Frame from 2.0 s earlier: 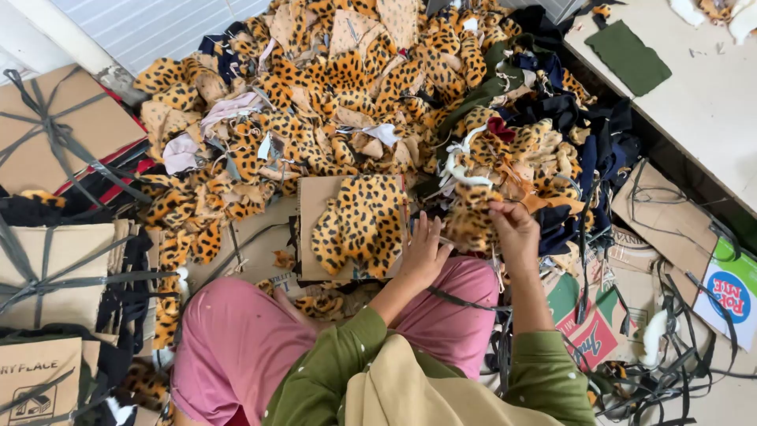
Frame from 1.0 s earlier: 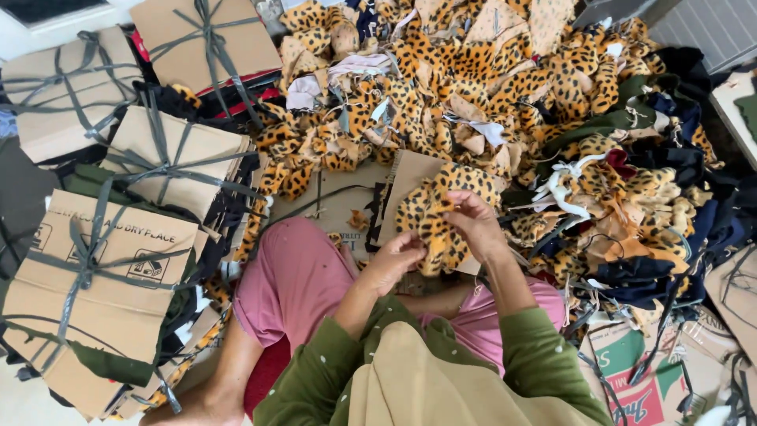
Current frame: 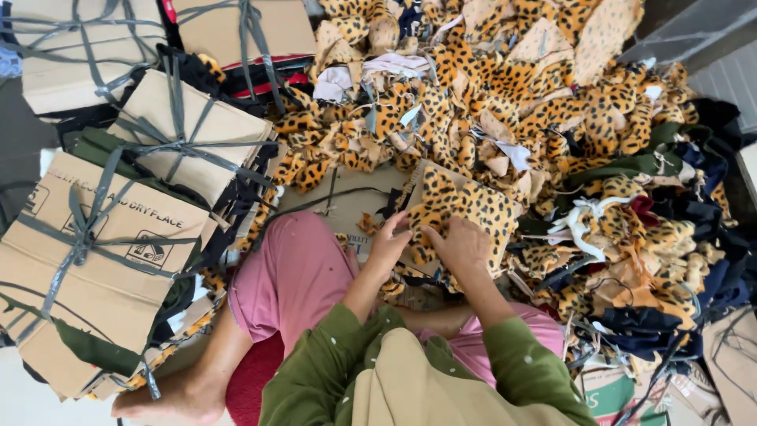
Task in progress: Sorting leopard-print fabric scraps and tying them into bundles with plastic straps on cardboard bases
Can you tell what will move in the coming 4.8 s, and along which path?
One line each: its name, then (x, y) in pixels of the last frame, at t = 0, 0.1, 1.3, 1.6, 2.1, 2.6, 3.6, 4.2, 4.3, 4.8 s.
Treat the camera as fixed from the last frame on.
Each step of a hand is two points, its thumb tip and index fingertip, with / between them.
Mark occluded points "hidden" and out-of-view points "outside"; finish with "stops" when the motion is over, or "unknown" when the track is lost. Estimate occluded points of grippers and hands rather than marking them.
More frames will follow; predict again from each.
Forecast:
leopard-print fabric scrap: (433, 219) (432, 212) (434, 208) (437, 197) (433, 204) stops
leopard-print fabric scrap: hidden hidden hidden hidden hidden hidden (629, 265) (697, 298) (725, 294) (588, 301)
left hand: (412, 234)/(406, 214) (410, 235)/(404, 216) (424, 259)/(429, 233) (422, 260)/(426, 233) (445, 259)/(436, 226) (441, 262)/(437, 225) (557, 272)/(567, 241) (562, 283)/(566, 253) (581, 289)/(582, 255) (547, 327)/(539, 301)
right hand: (421, 228)/(446, 231) (421, 223)/(437, 226) (443, 188)/(448, 190) (452, 178)/(459, 178) (441, 224)/(444, 206) (448, 220)/(452, 200) (597, 267)/(601, 266) (740, 301)/(739, 296) outside (623, 290)/(603, 271)

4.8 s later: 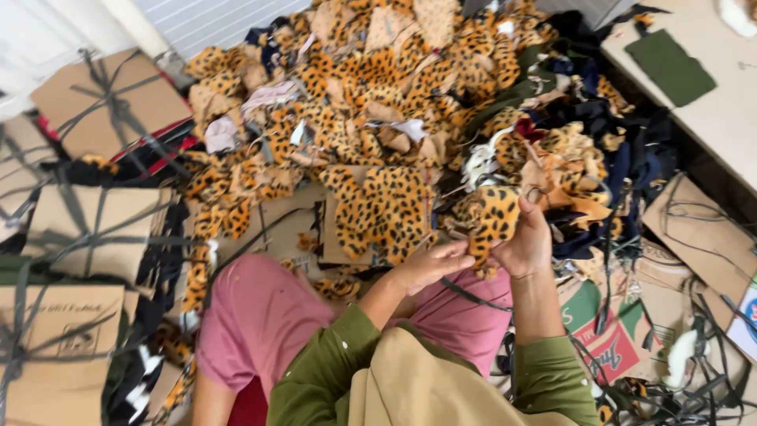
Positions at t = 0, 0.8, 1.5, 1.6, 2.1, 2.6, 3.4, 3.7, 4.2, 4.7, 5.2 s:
leopard-print fabric scrap: (488, 222) (400, 196) (371, 244) (372, 242) (379, 234) (362, 229) (368, 216) (368, 216) (368, 216) (368, 216) hidden
leopard-print fabric scrap: hidden hidden hidden hidden hidden hidden hidden hidden (508, 224) (514, 256) (356, 224)
left hand: (470, 261)/(466, 242) (374, 264)/(379, 251) (357, 247)/(357, 232) (355, 246)/(355, 236) (333, 252)/(329, 246) (334, 257)/(320, 250) (364, 237)/(361, 218) (449, 238)/(449, 217) (479, 246)/(478, 228) (467, 252)/(470, 237) (332, 236)/(336, 222)
right hand: (516, 200)/(495, 191) (403, 181)/(410, 164) (368, 240)/(356, 238) (368, 244)/(361, 231) (404, 217)/(406, 211) (370, 207)/(367, 188) (364, 238)/(360, 210) (467, 231)/(479, 212) (516, 231)/(519, 223) (497, 258)/(501, 237) (357, 211)/(342, 196)

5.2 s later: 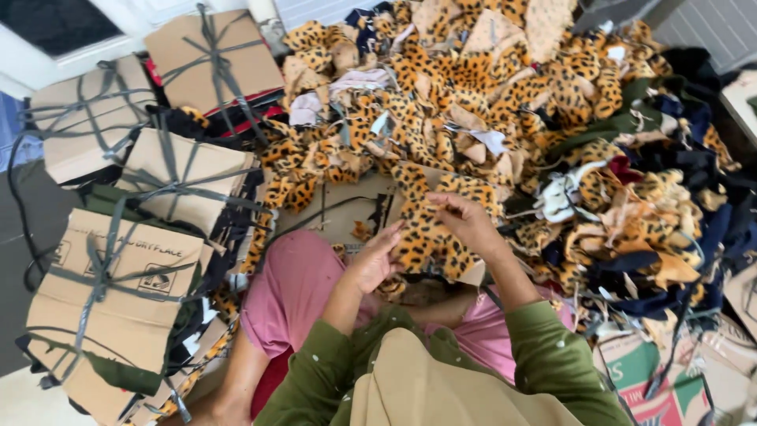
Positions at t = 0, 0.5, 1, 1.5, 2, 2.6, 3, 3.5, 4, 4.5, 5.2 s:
leopard-print fabric scrap: (422, 227) (420, 186) (435, 189) (432, 193) (432, 193) (432, 193) hidden hidden hidden hidden hidden
leopard-print fabric scrap: hidden hidden hidden hidden (562, 245) (525, 269) (415, 207) (415, 209) (425, 207) stops
left hand: (400, 235)/(403, 221) (379, 196)/(372, 181) (423, 207)/(413, 180) (424, 215)/(415, 191) (507, 229)/(498, 200) (519, 260)/(514, 239) (394, 220)/(389, 202) (393, 226)/(387, 207) (430, 235)/(423, 210) (429, 236)/(425, 207) (502, 266)/(507, 237)
right hand: (433, 217)/(423, 198) (442, 169)/(446, 150) (428, 206)/(435, 187) (426, 208)/(432, 191) (553, 247)/(565, 244) (528, 267)/(525, 259) (423, 209)/(420, 194) (435, 202)/(431, 194) (429, 223)/(436, 198) (435, 219)/(442, 195) (565, 275)/(573, 271)

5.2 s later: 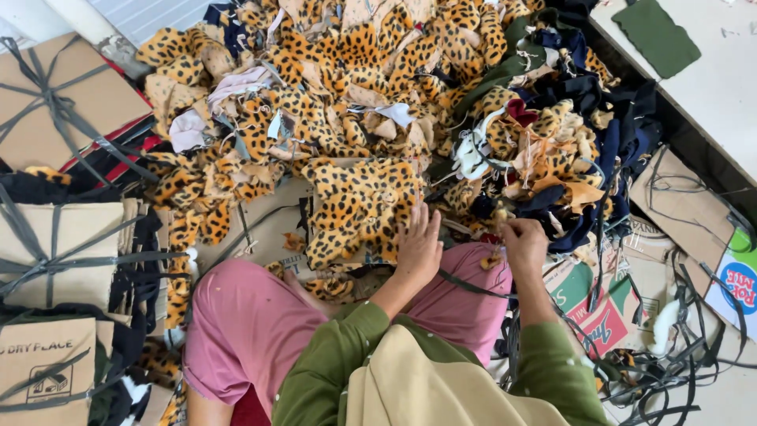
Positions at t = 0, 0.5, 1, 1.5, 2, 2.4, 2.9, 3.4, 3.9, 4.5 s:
leopard-print fabric scrap: (502, 220) (461, 231) (379, 238) (360, 232) (366, 223) (366, 223) (366, 223) (366, 223) hidden hidden
leopard-print fabric scrap: hidden hidden hidden hidden hidden hidden (462, 195) (452, 230) (421, 241) (389, 225)
left hand: (440, 240)/(438, 210) (460, 242)/(459, 240) (360, 242)/(358, 229) (349, 246)/(337, 227) (371, 248)/(359, 221) (371, 244)/(357, 215) (436, 228)/(427, 198) (458, 249)/(448, 251) (420, 241)/(419, 227) (376, 239)/(364, 216)
right hand: (502, 227)/(508, 222) (457, 252)/(459, 246) (385, 236)/(387, 218) (363, 230)/(362, 206) (364, 224)/(365, 196) (398, 199)/(397, 183) (463, 201)/(473, 197) (447, 247)/(455, 245) (435, 217)/(427, 216) (396, 208)/(404, 191)

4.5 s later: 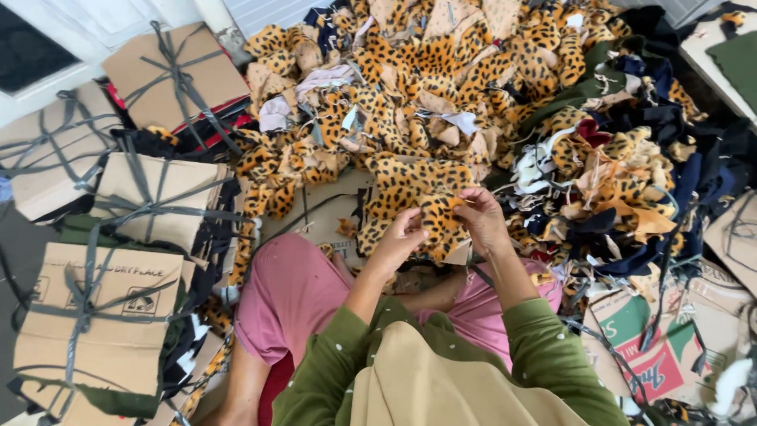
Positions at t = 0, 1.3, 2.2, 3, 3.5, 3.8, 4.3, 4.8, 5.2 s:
leopard-print fabric scrap: (441, 225) (422, 220) (422, 220) (422, 220) hidden hidden hidden hidden hidden
leopard-print fabric scrap: hidden hidden (567, 223) (470, 278) (444, 211) (434, 207) (440, 210) (436, 201) (436, 201)
left hand: (429, 234)/(420, 212) (426, 231)/(416, 208) (476, 233)/(461, 210) (463, 276)/(466, 255) (422, 244)/(420, 223) (408, 230)/(405, 214) (425, 225)/(412, 199) (423, 223)/(409, 198) (420, 231)/(413, 207)
right hand: (451, 209)/(461, 194) (418, 213)/(427, 188) (553, 225)/(567, 221) (471, 267)/(453, 245) (447, 194)/(438, 175) (445, 167)/(442, 150) (457, 221)/(467, 200) (424, 205)/(433, 180) (416, 206)/(422, 184)

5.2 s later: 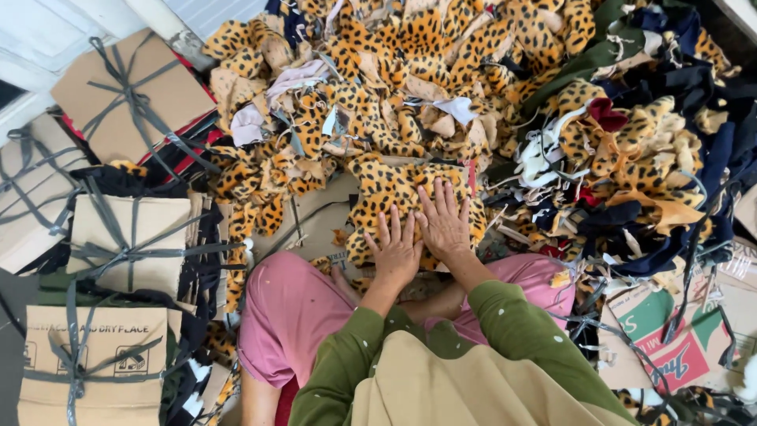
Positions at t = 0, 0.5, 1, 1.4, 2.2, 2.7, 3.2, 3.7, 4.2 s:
leopard-print fabric scrap: hidden hidden (550, 224) (517, 238) (448, 227) (433, 233) stops
left hand: (421, 239)/(411, 213) (428, 240)/(416, 210) (444, 240)/(434, 207) (469, 252)/(453, 211) (433, 269)/(429, 241) (420, 261)/(407, 231) (417, 263)/(406, 230) (436, 261)/(423, 230) (505, 278)/(501, 242)
right hand: (415, 211)/(418, 186) (452, 213)/(460, 188) (538, 227)/(548, 220) (542, 233)/(545, 214) (464, 228)/(460, 212) (404, 216)/(405, 187) (399, 209)/(399, 184) (436, 223)/(438, 200) (522, 228)/(530, 210)

